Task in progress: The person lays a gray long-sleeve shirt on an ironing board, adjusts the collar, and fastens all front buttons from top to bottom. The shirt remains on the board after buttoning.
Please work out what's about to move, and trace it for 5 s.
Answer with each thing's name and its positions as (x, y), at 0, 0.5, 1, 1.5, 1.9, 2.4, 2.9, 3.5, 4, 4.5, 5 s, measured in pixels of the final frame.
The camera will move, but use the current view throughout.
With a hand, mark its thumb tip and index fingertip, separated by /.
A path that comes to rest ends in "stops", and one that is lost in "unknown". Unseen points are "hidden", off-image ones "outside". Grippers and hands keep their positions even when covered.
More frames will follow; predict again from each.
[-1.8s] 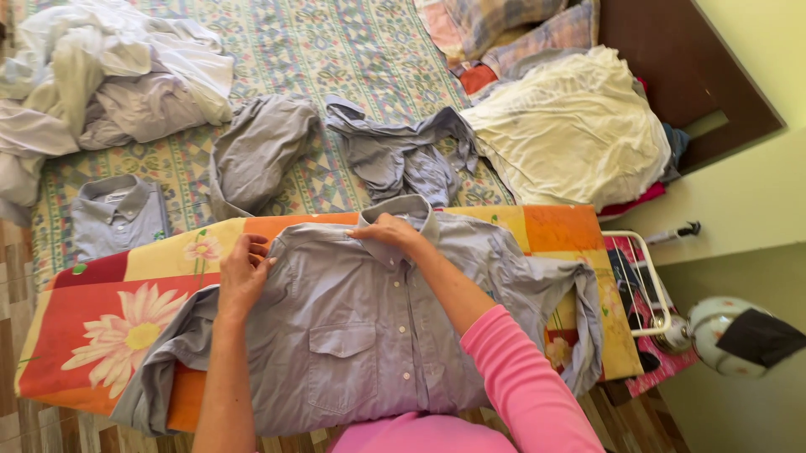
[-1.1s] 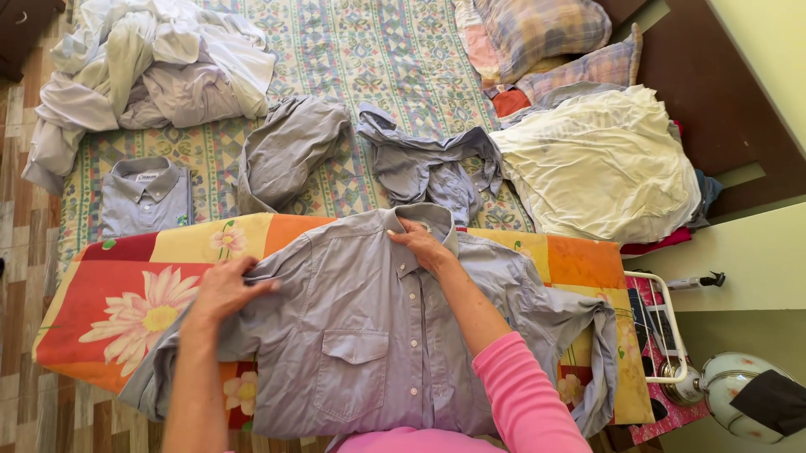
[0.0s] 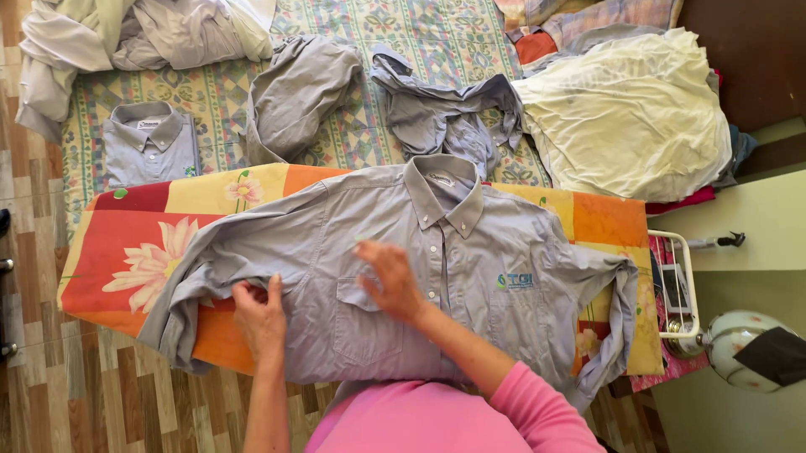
left hand: (276, 276)/(253, 282) (279, 291)/(258, 278) (359, 311)/(340, 298) (362, 307)/(345, 292) (359, 310)/(332, 295) (359, 311)/(334, 296) (357, 316)/(336, 299) (358, 301)/(333, 297) (358, 301)/(341, 293) (363, 311)/(341, 300) (361, 309)/(337, 299)
right hand: (355, 278)/(354, 250) (359, 306)/(360, 283) (377, 288)/(377, 287) (384, 305)/(375, 317) (374, 300)/(382, 312) (368, 309)/(376, 318) (370, 312)/(376, 321) (370, 311)/(377, 320) (371, 309)/(374, 328) stops

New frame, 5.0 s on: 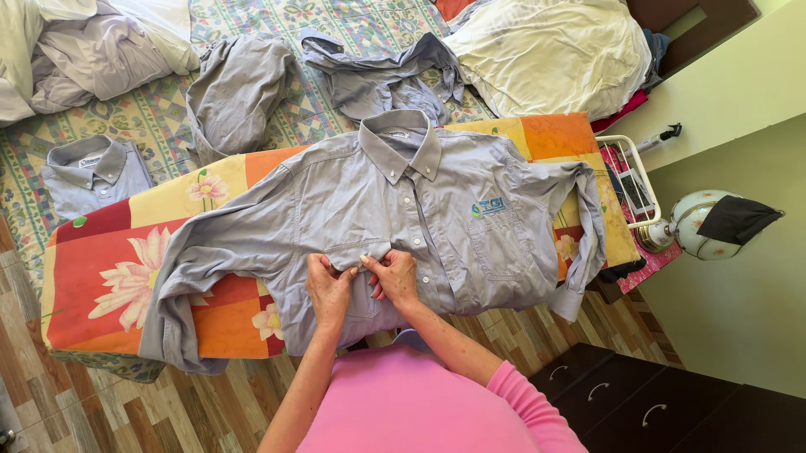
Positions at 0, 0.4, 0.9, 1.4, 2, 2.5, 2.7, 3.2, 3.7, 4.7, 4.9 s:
left hand: (354, 269)/(329, 266) (353, 268)/(329, 262) (350, 269)/(331, 260) (351, 270)/(333, 263) (354, 269)/(328, 260) (350, 265)/(329, 256) (351, 264)/(326, 257) (350, 266)/(322, 251) (283, 287)/(277, 300) (422, 165)/(415, 158) (419, 139)/(419, 139)
right hand: (360, 256)/(371, 277) (358, 251)/(369, 277) (361, 260)/(360, 261) (360, 257)/(362, 257) (365, 269)/(360, 263) (365, 272)/(361, 267) (366, 273)/(361, 266) (361, 267)/(368, 270) (422, 280)/(434, 288) (473, 289)/(475, 271) (501, 286)/(492, 258)

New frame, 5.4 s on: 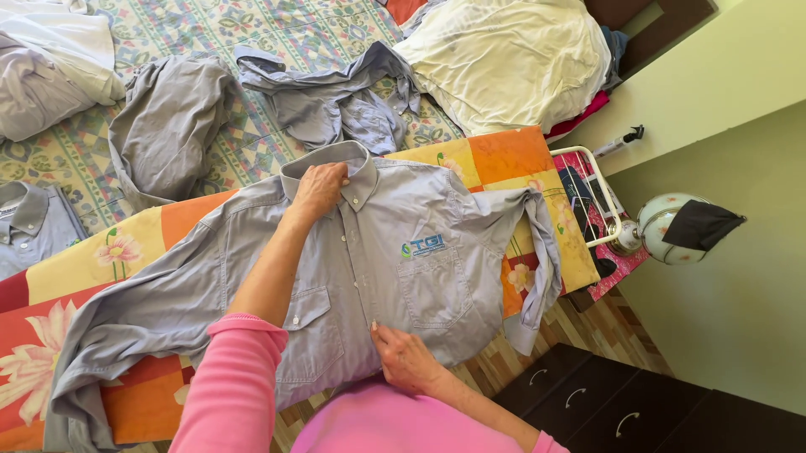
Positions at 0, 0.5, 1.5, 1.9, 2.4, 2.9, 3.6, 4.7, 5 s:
left hand: (344, 179)/(340, 180) (332, 203)/(335, 181) (326, 202)/(333, 185) (333, 189)/(334, 183) (330, 244)/(323, 230) (335, 243)/(330, 229) (343, 211)/(324, 213) (319, 212)/(315, 193) (325, 207)/(320, 189)
right hand: (388, 351)/(372, 327) (356, 241)/(349, 224) (347, 243)/(337, 213) (344, 243)/(332, 205) (339, 251)/(348, 233) (354, 236)/(353, 233) (353, 243)/(350, 237) (351, 236)/(353, 236) (351, 235)/(352, 236)

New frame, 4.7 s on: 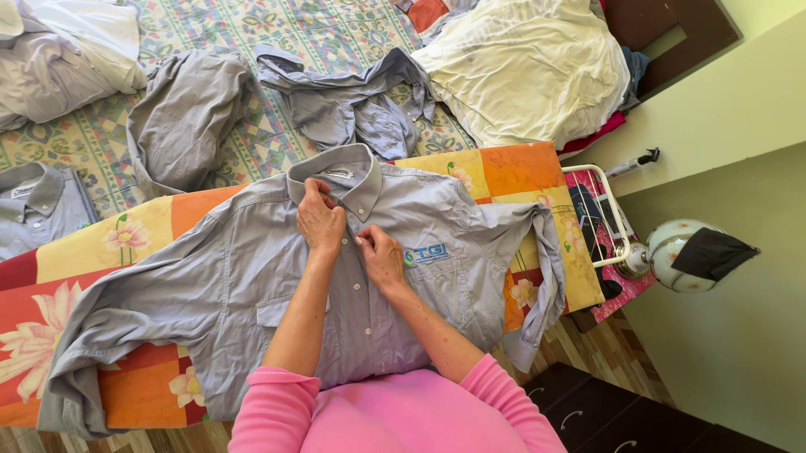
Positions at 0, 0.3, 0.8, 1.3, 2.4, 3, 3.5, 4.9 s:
left hand: (328, 213)/(326, 193) (334, 208)/(330, 189) (343, 248)/(339, 232) (346, 246)/(327, 236) (350, 239)/(328, 236) (348, 241)/(332, 237) (344, 250)/(328, 240) (346, 249)/(329, 234)

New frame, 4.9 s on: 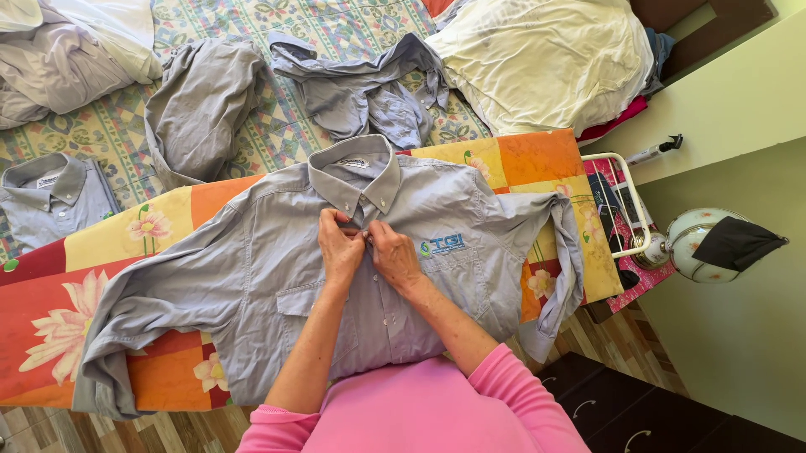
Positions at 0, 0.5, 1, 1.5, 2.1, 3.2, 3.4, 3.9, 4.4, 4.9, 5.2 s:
gray long-sleeve button-up shirt: (374, 269) (374, 269) (374, 270) (371, 271) (375, 277) (373, 286) stops
left hand: (362, 238)/(346, 223) (361, 233)/(355, 220) (362, 242)/(343, 228) (359, 238)/(361, 228) (370, 279)/(368, 255) (371, 286)/(364, 274) (373, 283)/(358, 273) (373, 281)/(355, 273) (370, 279)/(352, 266) stops
right hand: (373, 235)/(373, 238) (370, 237)/(373, 233) (370, 234)/(375, 240) (377, 239)/(379, 240) (392, 280)/(395, 280) (383, 291)/(384, 290) (384, 289)/(384, 288) (386, 292)/(383, 289) (378, 291)/(380, 288) (382, 290)/(385, 283) (384, 290)/(376, 288)

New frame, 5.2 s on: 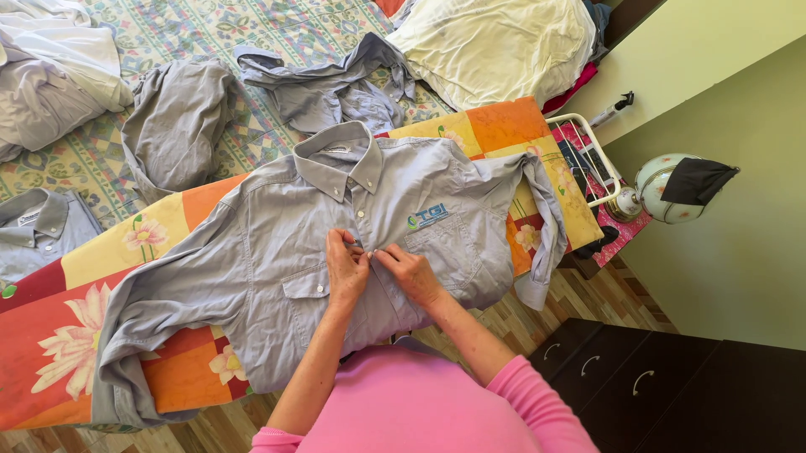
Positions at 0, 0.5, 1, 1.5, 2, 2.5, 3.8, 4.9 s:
gray long-sleeve button-up shirt: (371, 255) (372, 256) (375, 256) (382, 257) (370, 221) (375, 227) stops
left hand: (367, 254)/(351, 243) (370, 256)/(361, 243) (239, 296)/(196, 301) (248, 292)/(250, 290) (238, 208)/(197, 207) (368, 231)/(361, 212) (371, 227)/(354, 219) (371, 218)/(354, 213)
right hand: (385, 257)/(377, 257) (385, 256)/(377, 254) (490, 228)/(522, 228) (482, 206)/(490, 191) (462, 139)/(484, 123) (379, 237)/(385, 221) (383, 221)/(381, 219) (383, 219)/(382, 217)

